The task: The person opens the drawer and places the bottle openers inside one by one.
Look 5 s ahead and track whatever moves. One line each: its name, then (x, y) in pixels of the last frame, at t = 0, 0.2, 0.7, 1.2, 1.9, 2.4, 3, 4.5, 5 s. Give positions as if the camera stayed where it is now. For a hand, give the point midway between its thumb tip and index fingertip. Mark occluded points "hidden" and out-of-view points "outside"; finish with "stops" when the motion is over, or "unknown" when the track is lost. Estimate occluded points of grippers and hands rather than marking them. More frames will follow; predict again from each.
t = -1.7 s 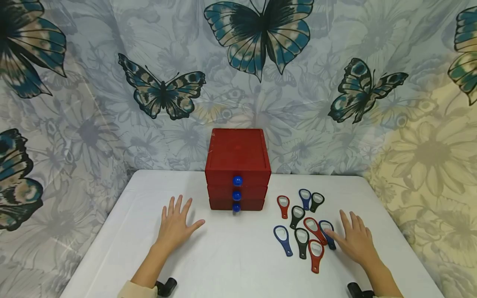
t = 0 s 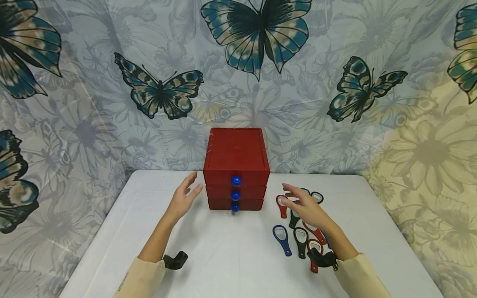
red drawer with blue knob: (236, 171) (236, 171) (236, 171) (236, 171) (236, 170) (237, 175) (238, 192) (237, 199) (237, 199)
left hand: (205, 178) (207, 175) (209, 165) stops
right hand: (289, 193) (284, 190) (266, 187) (247, 188) (241, 184) (241, 191) (243, 216) (285, 228) (332, 229)

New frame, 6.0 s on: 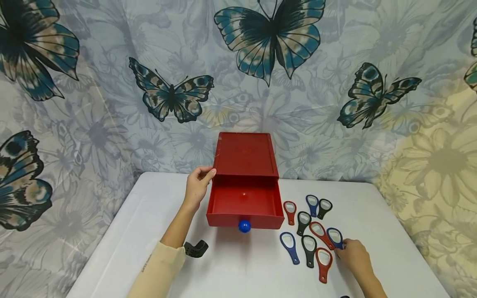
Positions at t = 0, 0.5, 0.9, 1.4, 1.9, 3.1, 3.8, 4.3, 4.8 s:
blue bottle opener: (337, 240) (338, 238) (341, 231) (331, 197) (296, 170) (230, 204) stops
right hand: (348, 250) (348, 247) (351, 236) (341, 202) (307, 175) (239, 206) (271, 185) (316, 178) (334, 200)

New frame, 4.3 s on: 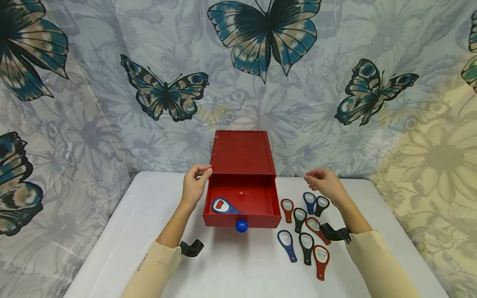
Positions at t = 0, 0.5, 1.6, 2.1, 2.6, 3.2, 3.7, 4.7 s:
black bottle opener: (321, 205) (321, 205) (328, 206) (327, 207) (318, 184) (285, 165) (250, 177) (236, 196)
right hand: (313, 176) (331, 198) (339, 211) (337, 215) (327, 189) (297, 171) (264, 185) (249, 193)

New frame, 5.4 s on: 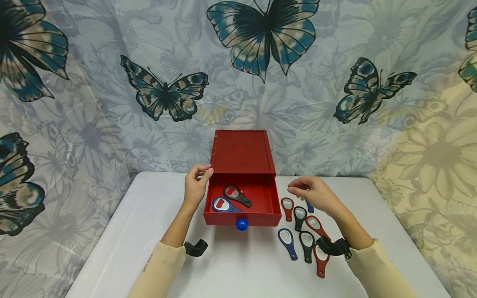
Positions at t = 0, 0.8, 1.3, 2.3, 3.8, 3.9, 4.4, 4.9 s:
red bottle opener: (317, 227) (317, 227) (316, 226) (321, 218) (298, 168) (297, 167) (273, 171) (254, 186)
right hand: (295, 190) (326, 222) (330, 234) (331, 227) (311, 177) (309, 175) (287, 178) (269, 194)

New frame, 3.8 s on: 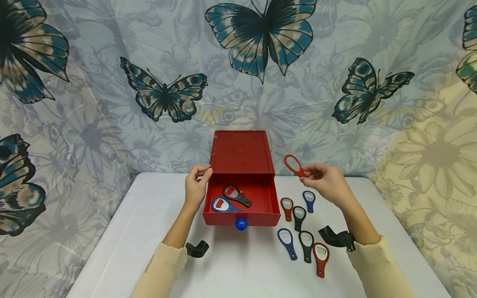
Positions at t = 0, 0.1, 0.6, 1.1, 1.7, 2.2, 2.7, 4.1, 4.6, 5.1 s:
red bottle opener: (297, 168) (295, 166) (271, 170) (253, 185) (250, 187) (252, 192) stops
right hand: (309, 177) (308, 175) (286, 178) (268, 193) (263, 192) (263, 198) (261, 198) (263, 206) (250, 247) (246, 239)

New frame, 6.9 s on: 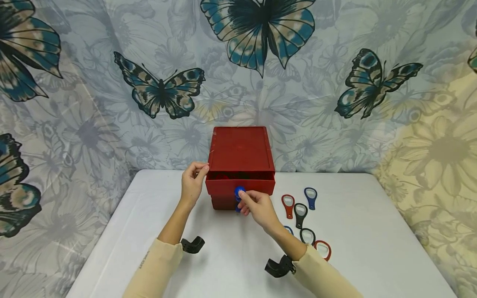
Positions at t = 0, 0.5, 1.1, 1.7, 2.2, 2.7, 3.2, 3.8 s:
red drawer with blue knob: (239, 199) (239, 199) (239, 199) (239, 193) (239, 197) (238, 206) (239, 215) (240, 218)
right hand: (244, 197) (245, 187) (247, 199) (245, 202) (245, 211) (246, 231) (245, 243) (246, 246)

